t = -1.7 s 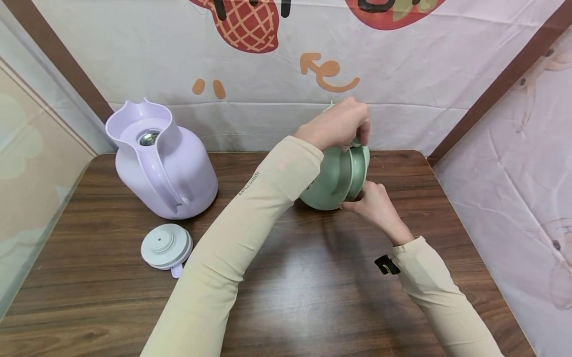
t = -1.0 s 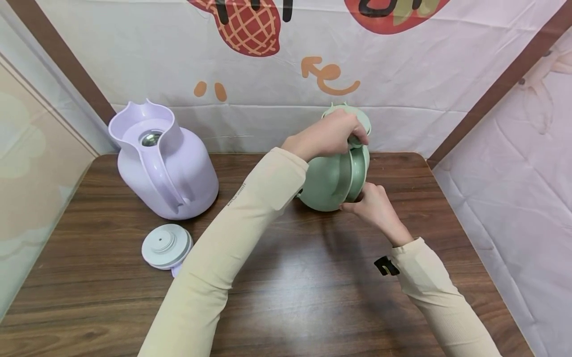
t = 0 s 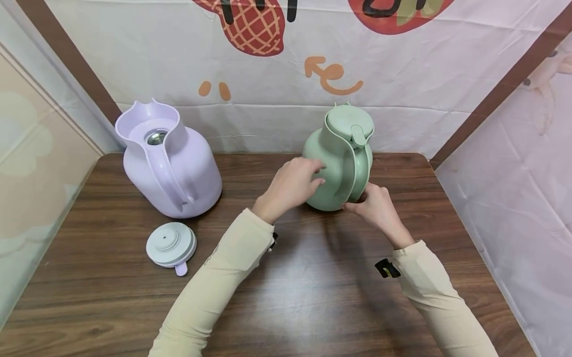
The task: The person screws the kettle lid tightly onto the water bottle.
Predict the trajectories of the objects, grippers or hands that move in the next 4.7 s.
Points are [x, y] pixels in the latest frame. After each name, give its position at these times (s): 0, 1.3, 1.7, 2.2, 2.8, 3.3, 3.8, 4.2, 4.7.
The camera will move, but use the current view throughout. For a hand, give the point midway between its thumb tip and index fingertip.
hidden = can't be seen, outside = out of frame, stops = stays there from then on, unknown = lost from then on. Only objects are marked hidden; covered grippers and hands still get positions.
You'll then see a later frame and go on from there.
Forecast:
green thermos kettle with lid: [336, 162] [334, 161] [333, 162] [337, 160] [351, 158] [366, 154] [380, 149] [385, 147] [387, 143]
left hand: [313, 177] [271, 255] stops
right hand: [334, 200] [333, 199] [332, 198] [339, 195] [352, 191] [368, 187] [381, 182] [386, 178] [389, 174]

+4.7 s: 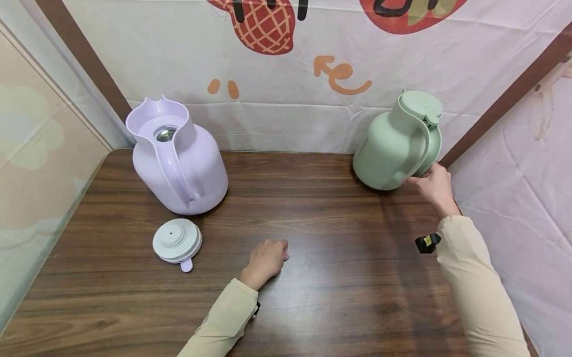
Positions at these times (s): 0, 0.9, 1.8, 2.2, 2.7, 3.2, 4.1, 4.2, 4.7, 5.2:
purple thermos kettle: [179, 160] [179, 160] [179, 160] [179, 160] [179, 160] [178, 161] [178, 161] [178, 160] [184, 161] [205, 162]
left hand: [273, 256] [266, 261] [234, 264] [214, 243] [177, 213] [183, 210] [183, 209] [183, 209] [185, 210] [205, 212]
right hand: [398, 175] [399, 179] [359, 218] [344, 238] [336, 250] stops

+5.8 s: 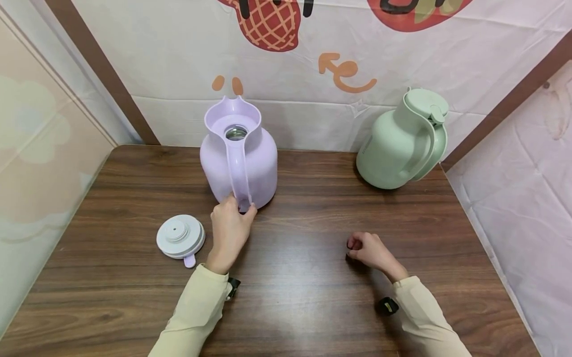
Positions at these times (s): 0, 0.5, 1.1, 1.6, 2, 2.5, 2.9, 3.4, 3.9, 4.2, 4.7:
purple thermos kettle: [239, 158] [268, 157] [292, 158] [309, 158] [315, 157] stops
purple and white kettle lid: [181, 237] [181, 237] [181, 237] [181, 237] [181, 237] [181, 237] [181, 237] [181, 237] [181, 237] [181, 237] [194, 232]
left hand: [236, 208] [262, 206] [284, 205] [301, 205] [308, 203] [307, 203] [305, 204] [282, 203] [234, 209] [200, 222] [183, 230]

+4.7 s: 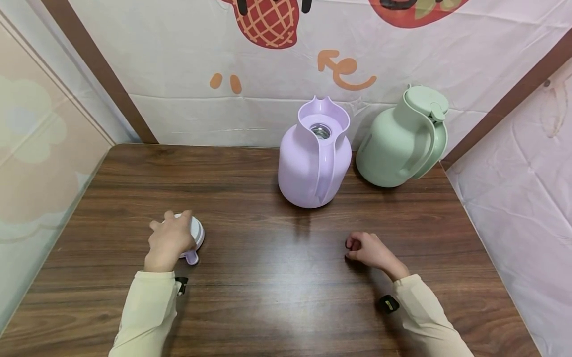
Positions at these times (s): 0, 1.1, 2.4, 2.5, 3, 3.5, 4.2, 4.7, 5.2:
purple and white kettle lid: [189, 234] [192, 233] [213, 229] [216, 228] [227, 220] [230, 204] [229, 173] [230, 158] [232, 143]
left hand: [181, 230] [182, 229] [202, 224] [204, 223] [214, 217] [217, 202] [218, 174] [227, 154] [228, 142]
right hand: [337, 251] [334, 242] [307, 200] stops

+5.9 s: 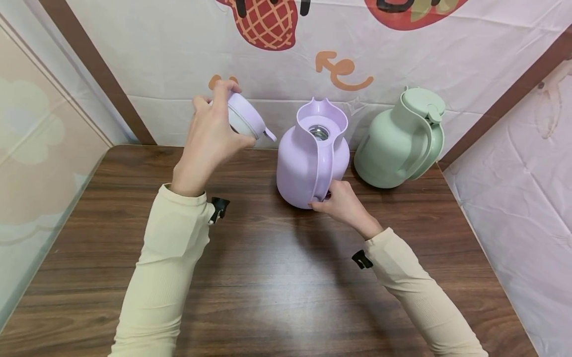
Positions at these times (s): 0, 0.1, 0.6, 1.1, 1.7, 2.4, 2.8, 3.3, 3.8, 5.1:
purple and white kettle lid: [245, 116] [247, 114] [265, 98] [296, 88] [325, 93] [327, 107] [328, 114] [330, 115] [331, 114] [326, 117]
left hand: [232, 116] [233, 113] [253, 97] [281, 85] [310, 90] [313, 104] [313, 111] [316, 113] [318, 114] [308, 116]

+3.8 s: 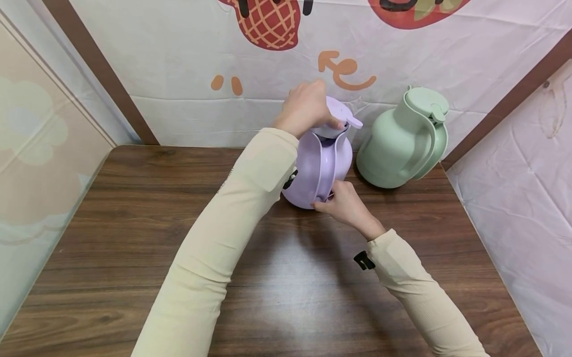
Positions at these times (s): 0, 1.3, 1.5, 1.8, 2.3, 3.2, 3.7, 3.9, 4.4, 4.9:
left hand: [321, 114] [311, 116] [310, 116] [304, 116] [304, 119] [321, 121] [314, 122] [309, 119] [302, 111] [301, 115]

